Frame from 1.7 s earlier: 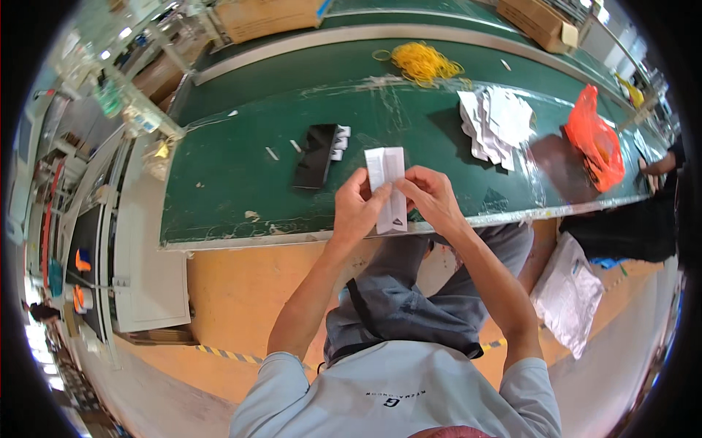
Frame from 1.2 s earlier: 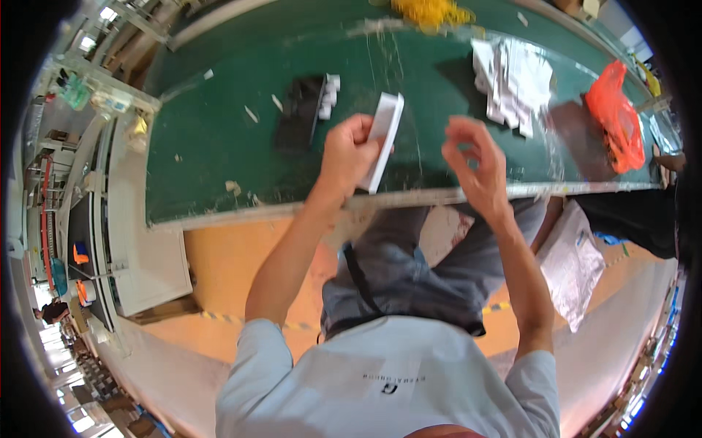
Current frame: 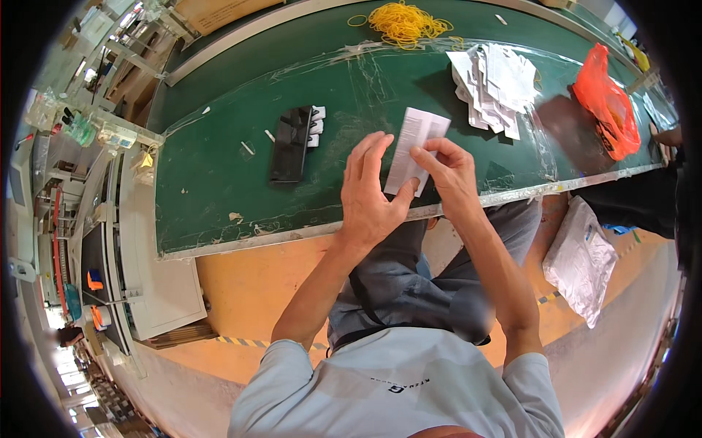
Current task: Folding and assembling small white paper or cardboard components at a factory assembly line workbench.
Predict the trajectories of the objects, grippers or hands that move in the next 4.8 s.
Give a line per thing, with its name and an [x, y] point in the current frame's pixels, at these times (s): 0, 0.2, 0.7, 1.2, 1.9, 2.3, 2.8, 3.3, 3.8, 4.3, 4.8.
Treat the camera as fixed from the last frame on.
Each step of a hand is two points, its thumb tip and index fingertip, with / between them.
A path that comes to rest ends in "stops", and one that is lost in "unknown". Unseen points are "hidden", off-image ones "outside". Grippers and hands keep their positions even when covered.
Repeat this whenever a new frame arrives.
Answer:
white printed paper leaflet: [416, 151] [412, 150] [391, 152] [414, 150] [426, 152] [488, 86] [410, 153] [415, 161] [418, 168] [424, 177] [425, 182]
left hand: [409, 176]/[388, 138] [401, 177]/[386, 146] [374, 163]/[371, 149] [392, 155]/[394, 147] [400, 161]/[394, 149] [389, 164]/[379, 149] [64, 209]/[63, 222] [389, 198]/[380, 157] [396, 199]/[400, 184] [396, 214]/[401, 193] [392, 216]/[399, 192]
right hand: [412, 151]/[415, 152] [399, 157]/[400, 157] [402, 152]/[426, 116] [429, 143]/[421, 138] [439, 147]/[425, 144] [475, 114]/[478, 112] [424, 171]/[416, 160] [423, 189]/[417, 175] [426, 197]/[414, 177] [444, 199]/[435, 187] [454, 202]/[442, 187]

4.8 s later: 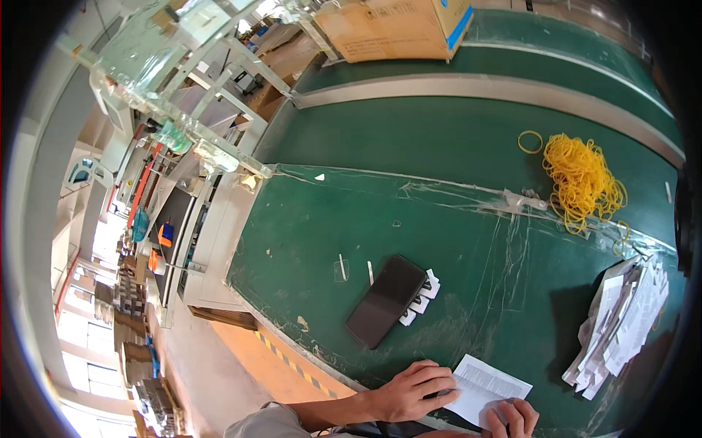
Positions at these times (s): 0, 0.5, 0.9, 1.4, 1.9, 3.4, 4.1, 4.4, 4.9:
white printed paper leaflet: [487, 392] [490, 379] [485, 386] [479, 391] [490, 393] [477, 383] stops
left hand: [438, 403]/[459, 389] [450, 385]/[462, 383] [442, 390]/[457, 387] [438, 398]/[453, 392] [452, 400]/[460, 394] [454, 369]/[434, 370] stops
right hand: [494, 422]/[493, 409] [500, 410]/[499, 403] [495, 416]/[494, 408] [492, 422]/[492, 411] [500, 420]/[501, 408] [507, 396]/[511, 404] [508, 393]/[513, 399] stops

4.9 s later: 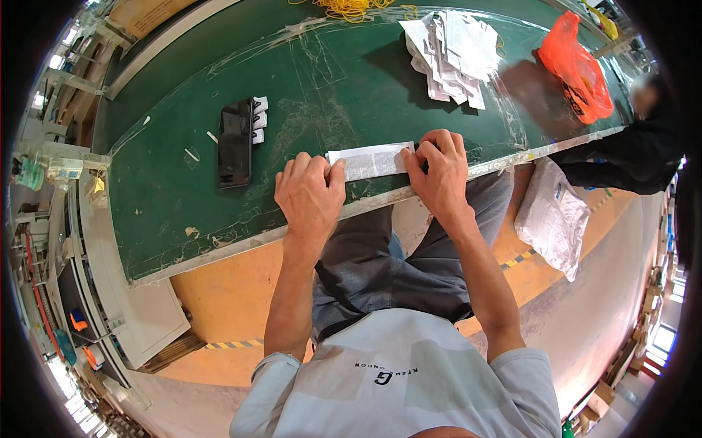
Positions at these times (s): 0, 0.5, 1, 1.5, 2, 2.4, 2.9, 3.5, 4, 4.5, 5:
white printed paper leaflet: [371, 161] [370, 159] [374, 162] [376, 158] [382, 158] [379, 160] [381, 159] [376, 156] [382, 169] [346, 118] [366, 129]
right hand: [408, 153]/[419, 158] [410, 151]/[423, 151] [406, 165]/[417, 139] [373, 230]/[372, 179] [407, 214]/[406, 173] [410, 220]/[411, 184] [412, 183]/[405, 163] [413, 163]/[407, 154] [429, 156]/[429, 152] [412, 125]/[398, 117] [382, 117]/[378, 117]

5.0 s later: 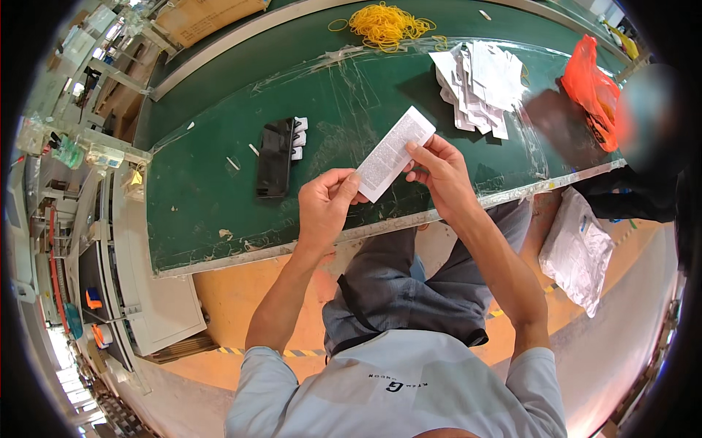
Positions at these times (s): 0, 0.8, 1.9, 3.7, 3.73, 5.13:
white printed paper leaflet: [394, 154] [386, 185] [397, 188] [394, 185] [395, 185] [387, 164]
left hand: [355, 177]/[360, 171] [367, 198]/[373, 190] [366, 208]/[369, 199] [430, 225]/[424, 186] [433, 230]/[427, 187] [349, 150]/[353, 146]
right hand: [409, 144]/[406, 143] [404, 182]/[405, 155] [431, 193]/[430, 186] [428, 217]/[429, 179] [430, 217]/[430, 180] [422, 164]/[420, 163]

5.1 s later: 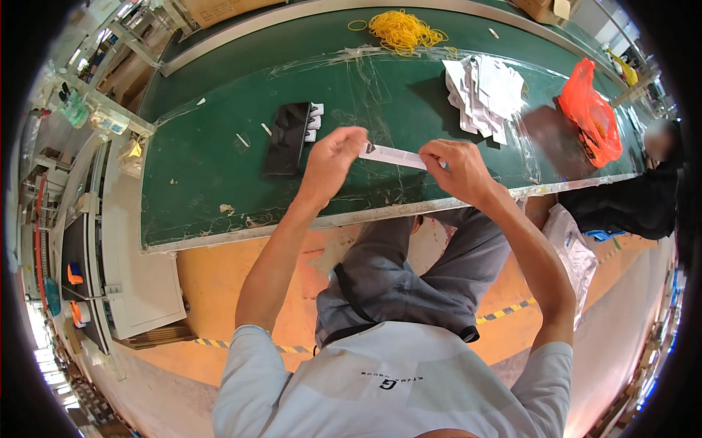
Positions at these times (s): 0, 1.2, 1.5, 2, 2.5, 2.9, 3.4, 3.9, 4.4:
white printed paper leaflet: [397, 157] [427, 159] [447, 167] [418, 193] [420, 202] [418, 190] [417, 186] stops
left hand: [364, 138]/[366, 136] [386, 166]/[389, 163] [390, 179]/[389, 165] [403, 229]/[414, 205] [402, 242]/[418, 219] [406, 240]/[420, 212] [404, 231]/[420, 204] [405, 229]/[417, 202] [408, 239]/[426, 194]
right hand: [429, 159]/[427, 158] [452, 157]/[439, 150] [459, 189]/[450, 172] [436, 228]/[425, 209] [439, 232]/[430, 216] [430, 200]/[435, 197] [424, 187]/[435, 189] [420, 184]/[435, 189] [433, 192]/[444, 196]

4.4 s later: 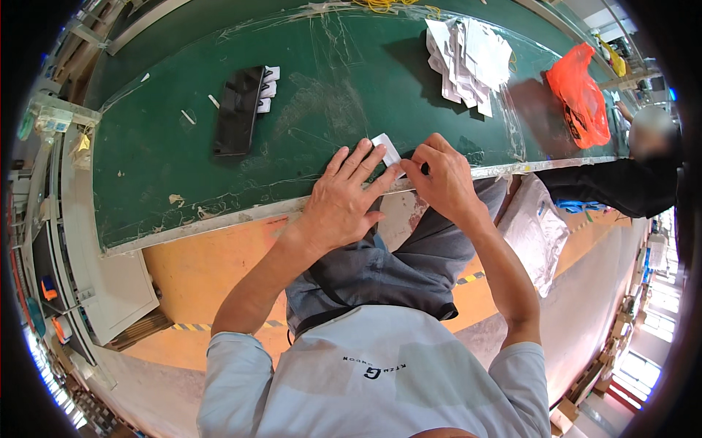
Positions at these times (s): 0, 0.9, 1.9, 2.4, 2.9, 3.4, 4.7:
left hand: [378, 215]/[399, 167] [389, 191]/[387, 154] [380, 170]/[373, 145] [382, 175]/[382, 152] [373, 188]/[383, 162] [375, 187]/[381, 151] [374, 183]/[384, 152]
right hand: [406, 164]/[419, 168] [411, 165]/[415, 163] [390, 161]/[390, 148] [409, 185]/[395, 164] [398, 166]/[396, 159] [393, 156]/[403, 154] [403, 163]/[395, 143]

